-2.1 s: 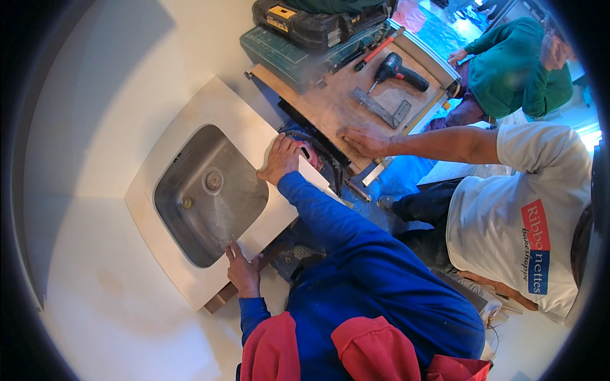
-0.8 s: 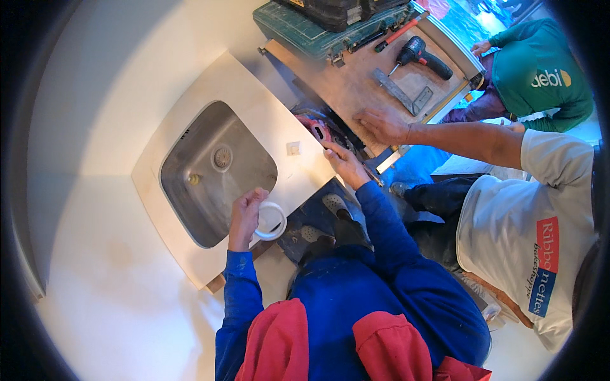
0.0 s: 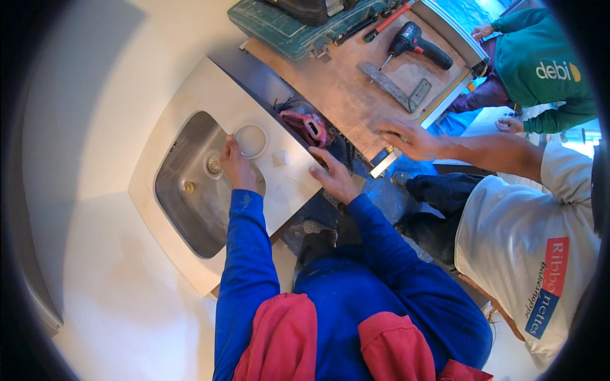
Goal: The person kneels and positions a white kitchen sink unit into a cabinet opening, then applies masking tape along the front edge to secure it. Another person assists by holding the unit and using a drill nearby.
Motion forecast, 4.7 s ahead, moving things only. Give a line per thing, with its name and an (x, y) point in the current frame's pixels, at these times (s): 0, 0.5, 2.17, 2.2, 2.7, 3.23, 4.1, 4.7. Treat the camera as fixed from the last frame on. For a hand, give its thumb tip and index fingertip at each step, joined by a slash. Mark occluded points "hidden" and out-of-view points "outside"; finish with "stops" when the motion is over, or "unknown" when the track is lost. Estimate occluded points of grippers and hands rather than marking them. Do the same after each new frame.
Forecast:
left hand: (228, 136)/(237, 139) (266, 193)/(261, 182) (271, 192)/(260, 181) (271, 191)/(260, 181) (274, 187)/(265, 175) (273, 216)/(266, 205) (256, 187)/(250, 178) (230, 126)/(225, 120)
right hand: (312, 168)/(312, 152) (307, 173)/(307, 153) (305, 167)/(304, 147) (305, 166)/(305, 146) (306, 161)/(303, 143) (251, 106)/(250, 95) (228, 88)/(228, 80) (218, 81)/(215, 69)

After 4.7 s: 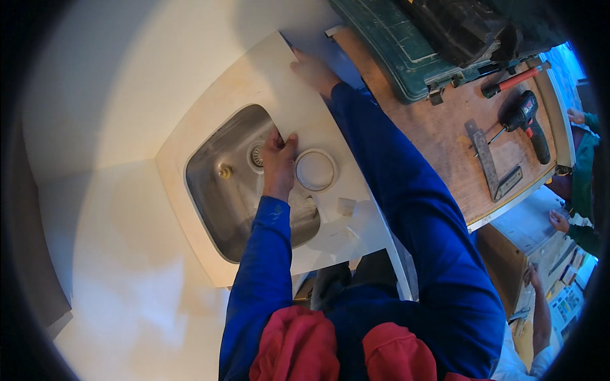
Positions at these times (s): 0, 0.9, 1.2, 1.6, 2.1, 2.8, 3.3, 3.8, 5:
small white block: (346, 207) (346, 207) (346, 207) (346, 207) (347, 206) (401, 216) hidden hidden hidden
left hand: (296, 134)/(290, 121) (294, 132)/(291, 122) (274, 146)/(287, 136) (323, 215)/(319, 199) (315, 229)/(313, 215) (314, 259)/(300, 234) (322, 255)/(306, 230) (321, 244)/(306, 223) (309, 286)/(297, 273)
right hand: (289, 66)/(288, 48) (332, 126)/(334, 109) (380, 217)/(374, 194) (384, 231)/(384, 208) (360, 215)/(360, 201) (408, 214)/(396, 208) (411, 202)/(410, 188) (408, 181)/(408, 175) (377, 199)/(372, 186)

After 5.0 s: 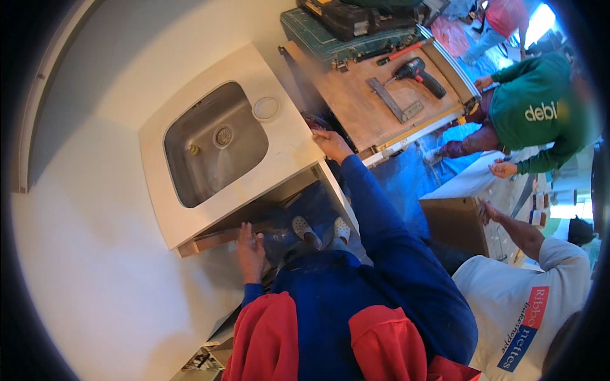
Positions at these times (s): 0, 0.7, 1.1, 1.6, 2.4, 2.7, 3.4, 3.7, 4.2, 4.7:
small white block: hidden (341, 202) (346, 229) (365, 227) (342, 193) (331, 217) (296, 220) (306, 220) (333, 203) (338, 196)
left hand: (261, 236)/(249, 224) (292, 233)/(288, 225) (303, 204)/(295, 194) (307, 164)/(305, 156) (287, 180)/(284, 164) (271, 178)/(268, 169) (223, 216)/(232, 219) (225, 214)/(237, 215) (231, 218)/(234, 219) (230, 215)/(232, 216)
right hand: (312, 136)/(308, 133) (333, 205)/(334, 200) (340, 229)/(338, 230) (359, 230)/(358, 222) (340, 200)/(332, 188) (329, 211)/(323, 213) (300, 217)/(289, 215) (310, 215)/(299, 215) (339, 197)/(323, 202) (342, 190)/(328, 194)

